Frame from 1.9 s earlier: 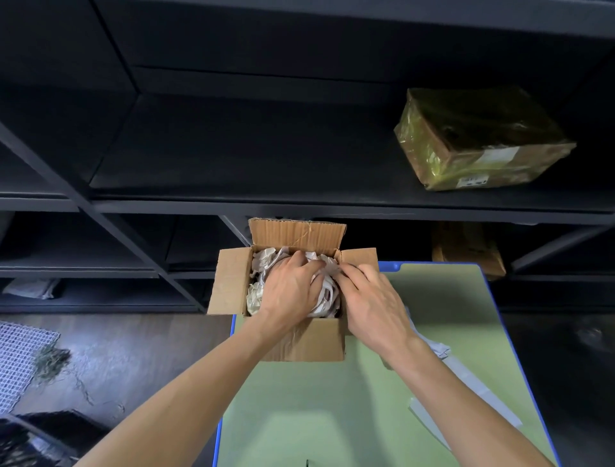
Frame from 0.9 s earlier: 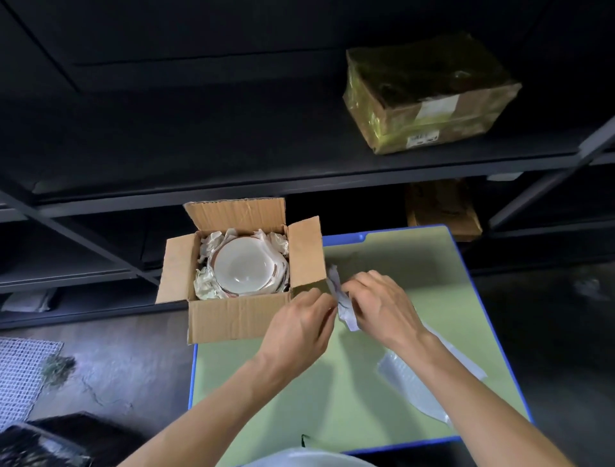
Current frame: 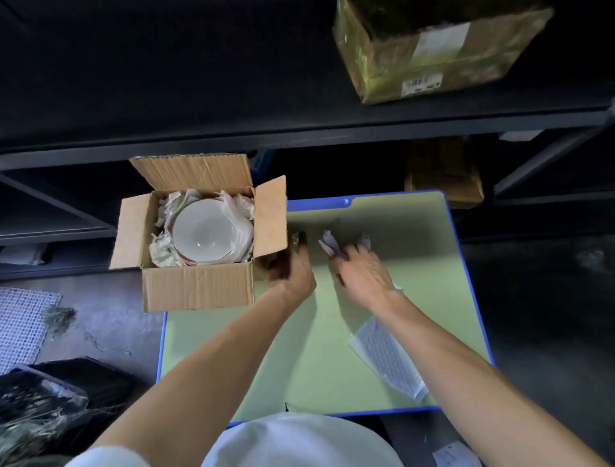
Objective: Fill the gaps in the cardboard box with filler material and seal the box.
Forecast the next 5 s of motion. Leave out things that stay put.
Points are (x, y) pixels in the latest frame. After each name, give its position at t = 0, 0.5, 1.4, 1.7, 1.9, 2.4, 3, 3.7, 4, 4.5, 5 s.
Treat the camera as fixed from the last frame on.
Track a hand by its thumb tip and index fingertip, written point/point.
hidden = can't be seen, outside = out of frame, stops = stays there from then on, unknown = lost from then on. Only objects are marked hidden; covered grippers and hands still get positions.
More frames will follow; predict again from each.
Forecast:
small crumpled paper wad: (297, 240) (316, 274) (308, 300) (273, 277) (252, 260) (246, 240) (232, 253) (233, 250) (237, 254) (239, 251) (243, 251)
left hand: (271, 271)/(292, 251) (302, 289)/(309, 275) (305, 310)/(300, 304) (276, 285)/(272, 273) (250, 268)/(246, 258) (236, 246)/(230, 239) (221, 246)/(220, 240) (228, 256)/(226, 256) (227, 255)/(229, 259) (234, 250)/(225, 253) (235, 237)/(221, 228)
right hand: (342, 270)/(337, 263) (342, 288)/(332, 277) (317, 291)/(316, 291) (288, 273)/(270, 257) (261, 264)/(251, 246) (263, 231)/(254, 226) (253, 243)/(233, 245) (242, 253)/(234, 261) (251, 258)/(239, 259) (253, 259)/(238, 257) (262, 236)/(259, 242)

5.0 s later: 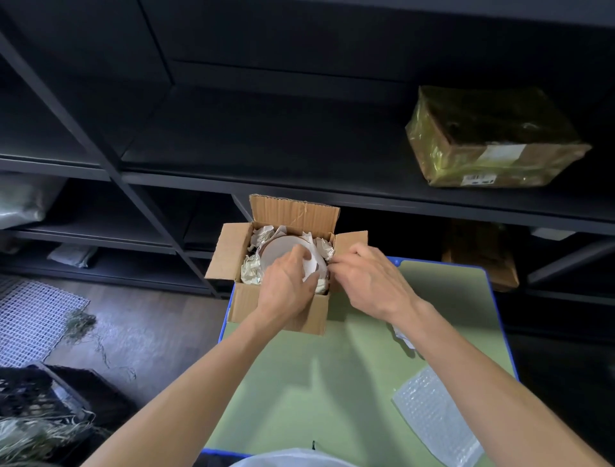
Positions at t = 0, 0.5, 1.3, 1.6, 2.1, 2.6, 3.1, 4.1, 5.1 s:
crumpled white paper strip: (398, 308) (398, 308) (398, 308) (398, 308) (398, 308) (394, 312) (406, 311) (245, 255) (248, 255)
left hand: (317, 271)/(306, 261) (318, 245)/(327, 246) (322, 258)/(322, 253) (380, 298)/(374, 303) (381, 326)/(383, 317) (383, 325)/(381, 307) (392, 318)/(397, 319) (250, 267)/(242, 266) (243, 264)/(248, 249)
right hand: (343, 274)/(337, 279) (330, 268)/(325, 263) (357, 277)/(343, 271) (405, 300)/(401, 299) (403, 333)/(406, 320) (393, 343)/(397, 337) (407, 320)/(410, 325) (267, 242)/(261, 237) (270, 234)/(261, 236)

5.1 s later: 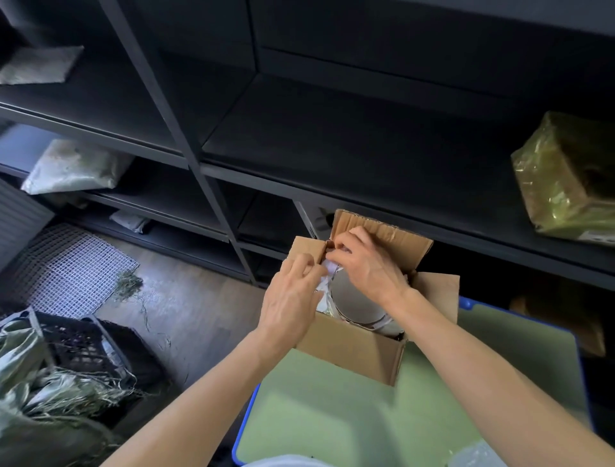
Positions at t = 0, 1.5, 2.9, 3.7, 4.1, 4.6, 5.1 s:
crumpled white paper strip: (325, 282) (329, 272) stops
crumpled white paper strip: (488, 377) (488, 377) (488, 377) (483, 402) (473, 410) (486, 423) (470, 377)
left hand: (316, 289)/(322, 273) (314, 277)/(320, 285) (505, 382)/(490, 385) (464, 394)/(485, 386) (451, 401)/(468, 388) (465, 413)/(474, 399) (457, 364)/(454, 362)
right hand: (346, 259)/(336, 259) (361, 298)/(340, 266) (530, 400)/(519, 382) (503, 424)/(497, 409) (491, 423)/(486, 401) (504, 437)/(512, 429) (489, 401)/(504, 393)

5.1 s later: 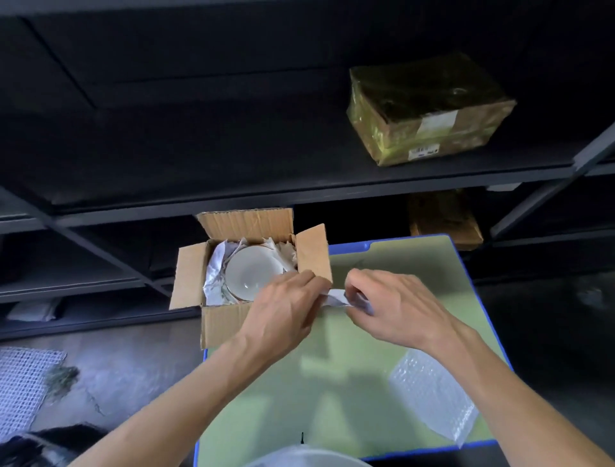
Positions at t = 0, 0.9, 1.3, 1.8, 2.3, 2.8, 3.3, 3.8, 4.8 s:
crumpled white paper strip: (338, 299) (293, 271) (288, 276) (290, 274) (291, 275) (290, 275) (289, 273) (288, 274) (287, 267)
left hand: (322, 293)/(324, 293) (283, 249)/(291, 249) (285, 261)/(289, 255) (289, 278)/(296, 247) (289, 286)/(292, 253) (289, 285)/(293, 250) (289, 291)/(293, 251) (285, 287)/(291, 250) (394, 362)/(396, 342)
right hand: (353, 309)/(360, 298) (280, 281)/(298, 281) (276, 293)/(291, 288) (290, 297)/(289, 297) (284, 310)/(283, 310) (284, 304)/(286, 303) (286, 307)/(289, 303) (286, 311)/(289, 307) (425, 364)/(418, 342)

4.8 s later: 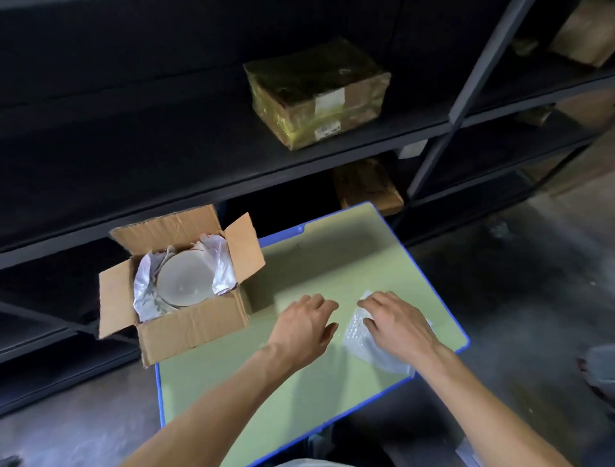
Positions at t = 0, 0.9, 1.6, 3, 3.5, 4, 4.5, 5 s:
bubble wrap sheet: (375, 342) (383, 355) (324, 314) (160, 282) (168, 280) (165, 282) (167, 277) (170, 276)
left hand: (336, 319)/(336, 302) (363, 314)/(360, 313) (306, 271)/(298, 280) (125, 273)/(123, 255) (133, 277)/(131, 253) (166, 303)/(147, 264) (162, 306)/(149, 259) (164, 307)/(148, 256)
right hand: (365, 313)/(356, 297) (423, 340)/(402, 325) (331, 265)/(329, 254) (196, 241)/(182, 220) (225, 254)/(208, 246) (197, 296)/(192, 258) (211, 290)/(195, 252) (213, 289)/(195, 250)

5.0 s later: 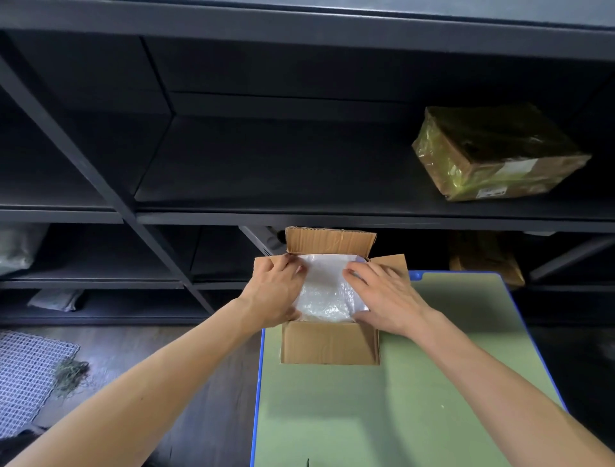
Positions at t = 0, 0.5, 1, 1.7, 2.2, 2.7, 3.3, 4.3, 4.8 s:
bubble wrap sheet: (327, 288) (328, 288) (331, 294) (329, 298) (326, 293) (296, 360) (273, 365) (270, 372) (303, 327)
left hand: (303, 311)/(303, 259) (303, 310)/(304, 257) (309, 298)/(312, 275) (296, 284)/(296, 271) (285, 281)/(288, 259) (283, 310)/(295, 308) (282, 305)/(292, 283) (287, 313)/(286, 275) (285, 273)/(289, 280)
right hand: (352, 314)/(346, 269) (351, 312)/(347, 262) (357, 291)/(350, 266) (366, 291)/(351, 278) (361, 287)/(353, 274) (340, 305)/(334, 295) (309, 309)/(318, 263) (312, 308)/(312, 268) (342, 284)/(333, 274)

